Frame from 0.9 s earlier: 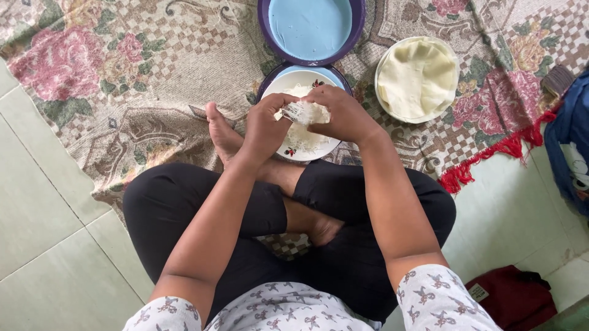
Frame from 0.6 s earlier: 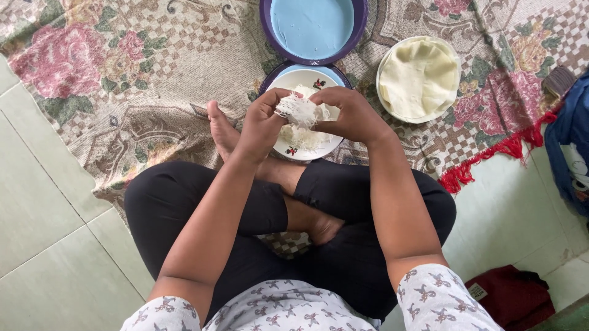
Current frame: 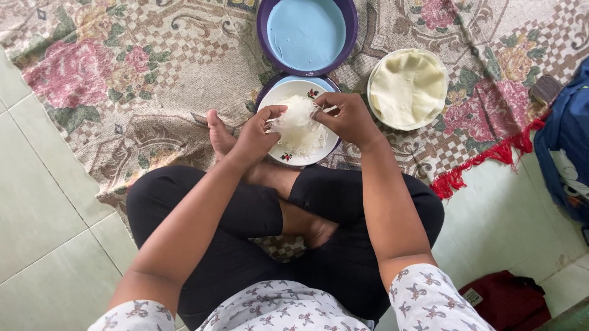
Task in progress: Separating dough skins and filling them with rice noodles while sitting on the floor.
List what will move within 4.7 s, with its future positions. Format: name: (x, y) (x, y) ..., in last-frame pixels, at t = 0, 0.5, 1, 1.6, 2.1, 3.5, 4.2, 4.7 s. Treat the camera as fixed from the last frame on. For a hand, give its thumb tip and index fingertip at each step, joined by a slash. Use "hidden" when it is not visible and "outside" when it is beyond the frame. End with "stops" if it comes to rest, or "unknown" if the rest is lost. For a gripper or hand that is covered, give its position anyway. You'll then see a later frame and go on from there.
left hand: (275, 136)/(284, 108) (274, 136)/(280, 100) (278, 137)/(290, 101) (300, 124)/(297, 113) (302, 130)/(304, 109) (297, 127)/(295, 131) (295, 139)/(299, 122) (295, 151)/(294, 102)
right hand: (316, 114)/(314, 110) (323, 104)/(320, 99) (312, 110)/(310, 107) (313, 114)/(316, 98) (309, 132)/(304, 107) (320, 118)/(319, 116) (322, 121)/(316, 100) (301, 139)/(301, 99)

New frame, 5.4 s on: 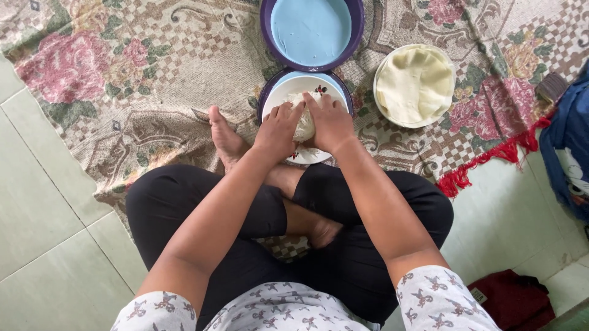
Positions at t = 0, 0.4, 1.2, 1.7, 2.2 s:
bunch of white rice noodles: (304, 122) (303, 122) (308, 110) (312, 110) (302, 112)
left hand: (297, 143)/(301, 102) (293, 140)/(294, 96) (303, 129)/(297, 98) (295, 94)/(293, 95) (308, 119)/(302, 105)
right hand: (303, 144)/(308, 96) (302, 149)/(304, 93) (305, 121)/(310, 99) (313, 123)/(312, 97) (313, 138)/(302, 98)

